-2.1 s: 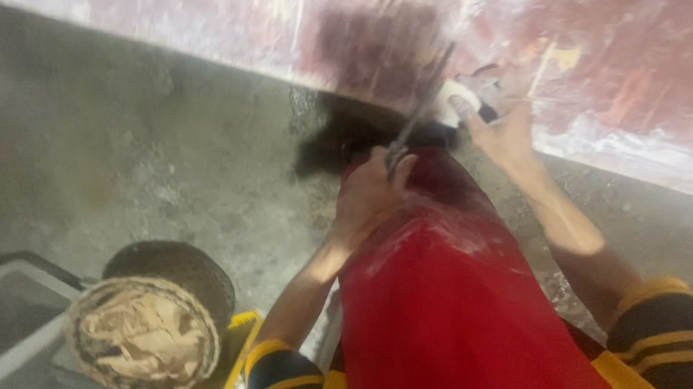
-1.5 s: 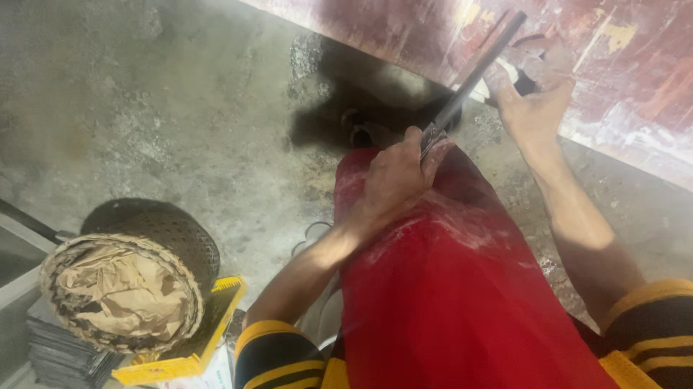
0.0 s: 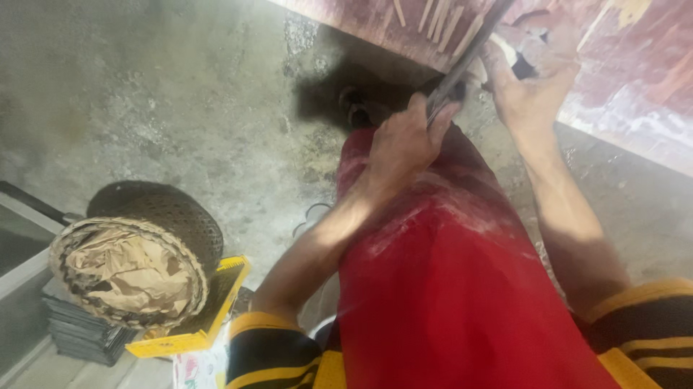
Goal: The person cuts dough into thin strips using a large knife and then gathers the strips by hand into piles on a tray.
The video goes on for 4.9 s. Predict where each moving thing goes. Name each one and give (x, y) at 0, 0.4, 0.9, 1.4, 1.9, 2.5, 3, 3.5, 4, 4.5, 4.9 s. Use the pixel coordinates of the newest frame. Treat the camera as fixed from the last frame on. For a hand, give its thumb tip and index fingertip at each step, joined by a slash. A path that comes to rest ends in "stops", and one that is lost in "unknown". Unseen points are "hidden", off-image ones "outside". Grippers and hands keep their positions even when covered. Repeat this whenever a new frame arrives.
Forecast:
large knife: (466, 59) (469, 73) (467, 70) (470, 71) (455, 71) (466, 69) (470, 74) (454, 80) (473, 67) (466, 77) (474, 77)
left hand: (451, 114)/(424, 121) (433, 146)/(420, 157) (450, 124)/(433, 121) (449, 135)/(427, 143) (428, 148)/(416, 155) (453, 118)/(429, 124) (446, 138)/(423, 147) (431, 148)/(416, 155) (452, 125)/(433, 140) (437, 148)/(421, 158) (453, 132)/(432, 146)
right hand: (484, 50)/(492, 35) (496, 50)/(510, 33) (500, 46)/(507, 36) (497, 44)/(505, 28) (500, 50)/(508, 29) (492, 47)/(498, 32) (504, 43)/(508, 27) (504, 50)/(507, 35) (512, 50)/(514, 29) (511, 47)/(522, 27) (516, 52)/(515, 35)

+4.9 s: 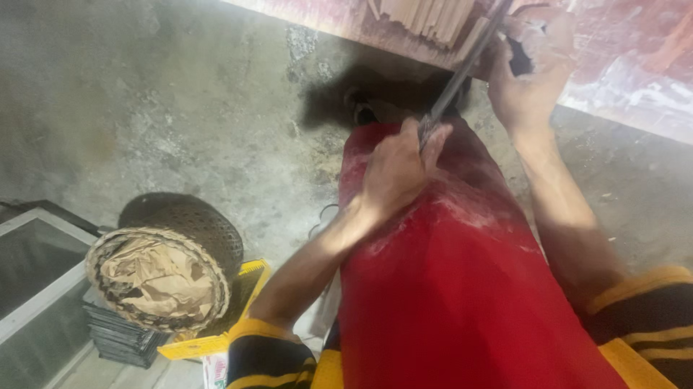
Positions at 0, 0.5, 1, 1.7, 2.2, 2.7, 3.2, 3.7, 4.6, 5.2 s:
large knife: (463, 71) (447, 73) (471, 69) (460, 74) (478, 72) (473, 81) (482, 72) (487, 63) (483, 77) (467, 57)
short folded dough piece: (497, 45) (494, 38) (505, 43) (496, 44) hidden hidden hidden hidden hidden (511, 50)
left hand: (445, 129)/(429, 144) (426, 146)/(411, 154) (446, 139)/(425, 150) (435, 135)/(423, 150) (451, 141)/(428, 153) (456, 129)/(434, 140) (458, 141)/(436, 153) (465, 122)/(444, 138) (457, 141)/(430, 151) (447, 122)/(437, 134)
right hand: (505, 43)/(501, 25) (498, 36)/(511, 18) (519, 44)/(515, 33) (506, 43)/(519, 40) (510, 50)/(518, 40) (515, 49)/(519, 49) (511, 48)/(525, 45) (509, 50)/(520, 42) (514, 53)/(528, 46) (521, 47)/(537, 35)

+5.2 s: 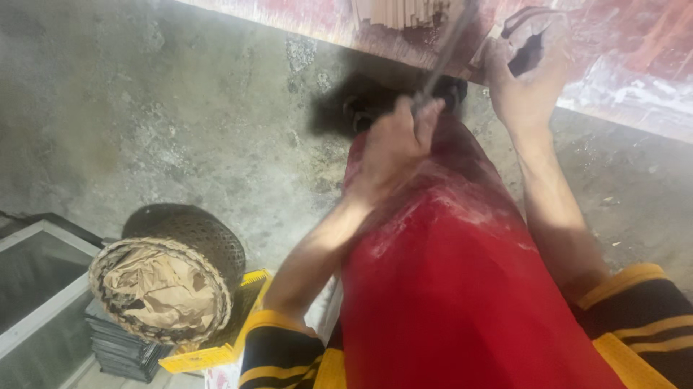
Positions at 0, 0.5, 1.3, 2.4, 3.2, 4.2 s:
large knife: (446, 54) (470, 69) (459, 73) (486, 94) outside outside
pile of thin dough strips: (401, 13) (401, 13) (401, 13) (401, 13) outside (333, 1)
left hand: (430, 118)/(423, 131) (448, 132)/(426, 142) (438, 140)/(425, 150) (454, 151)/(429, 153) (431, 68)/(420, 75) (319, 105)/(284, 85)
right hand: (499, 43)/(513, 30) (500, 51)/(514, 35) (498, 42)/(513, 27) (561, 38)/(576, 35) (570, 39)/(583, 25) (323, 78)/(329, 39)

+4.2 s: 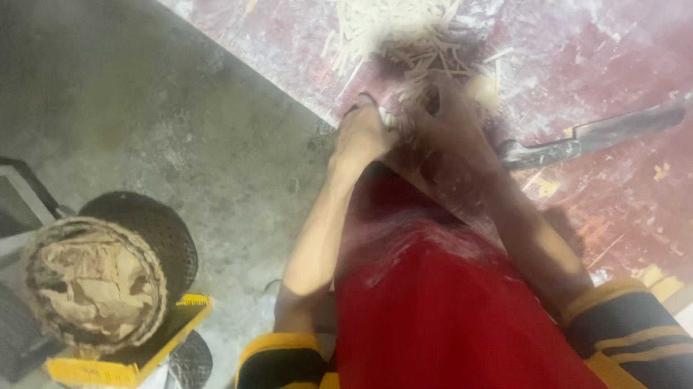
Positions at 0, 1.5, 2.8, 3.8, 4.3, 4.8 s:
large knife: (596, 136) (596, 136) (596, 136) outside outside outside
pile of thin dough strips: (435, 67) (446, 44) (460, 26) outside stops
long folded dough band: hidden hidden hidden (656, 202) (656, 202) (642, 177)
left hand: (392, 133)/(369, 112) (441, 83)/(443, 81) (629, 134)/(638, 112) outside outside outside
right hand: (415, 105)/(427, 86) (556, 13)/(539, 12) outside outside outside outside

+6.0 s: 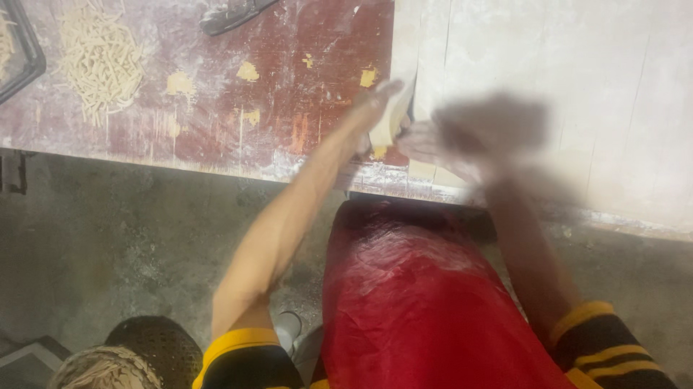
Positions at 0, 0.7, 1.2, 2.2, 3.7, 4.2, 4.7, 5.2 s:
long folded dough band: (401, 70) (418, 52) (404, 108) (326, 141) (323, 133) stops
left hand: (399, 83)/(411, 99) (379, 96)/(380, 110) (268, 148)/(279, 153) (168, 152)/(153, 141) (147, 155)/(144, 140) (145, 151)/(142, 134) (152, 149)/(142, 139) (155, 143)/(146, 140)
right hand: (428, 111)/(404, 134) (410, 41)/(401, 31) (347, 111)/(342, 104) (223, 176)/(260, 153) (272, 165)/(281, 126) (277, 164)/(283, 132) (273, 160)/(284, 130) (286, 161)/(301, 132)

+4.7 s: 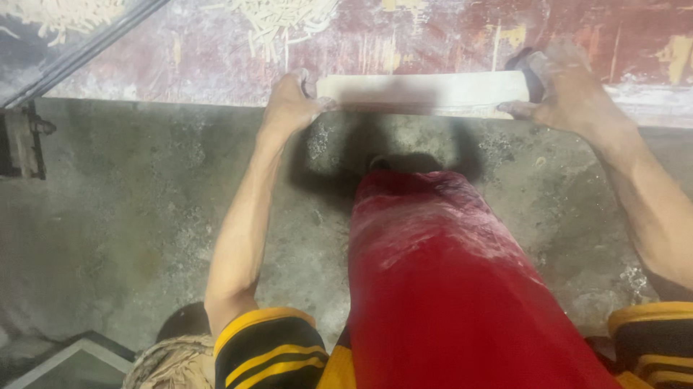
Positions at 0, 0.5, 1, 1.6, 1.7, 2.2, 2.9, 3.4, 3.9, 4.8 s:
long folded dough band: (444, 92) (441, 97) (440, 94) (446, 93) (440, 92) (444, 98) (453, 93) (456, 93) (469, 97) (465, 105)
left hand: (331, 103)/(315, 91) (335, 96)/(316, 93) (334, 92)/(319, 90) (336, 95)/(305, 71) (333, 103)/(311, 71) (337, 112)/(337, 90) (445, 95)/(440, 58) (433, 101)/(429, 64) (354, 118)/(356, 64) (444, 105)/(442, 64)
right hand: (504, 114)/(515, 77) (508, 116)/(528, 80) (510, 105)/(519, 75) (533, 95)/(536, 65) (525, 106)/(533, 64) (498, 116)/(505, 79) (460, 117)/(471, 62) (520, 117)/(524, 76) (530, 128)/(543, 69) (495, 129)/(505, 73)

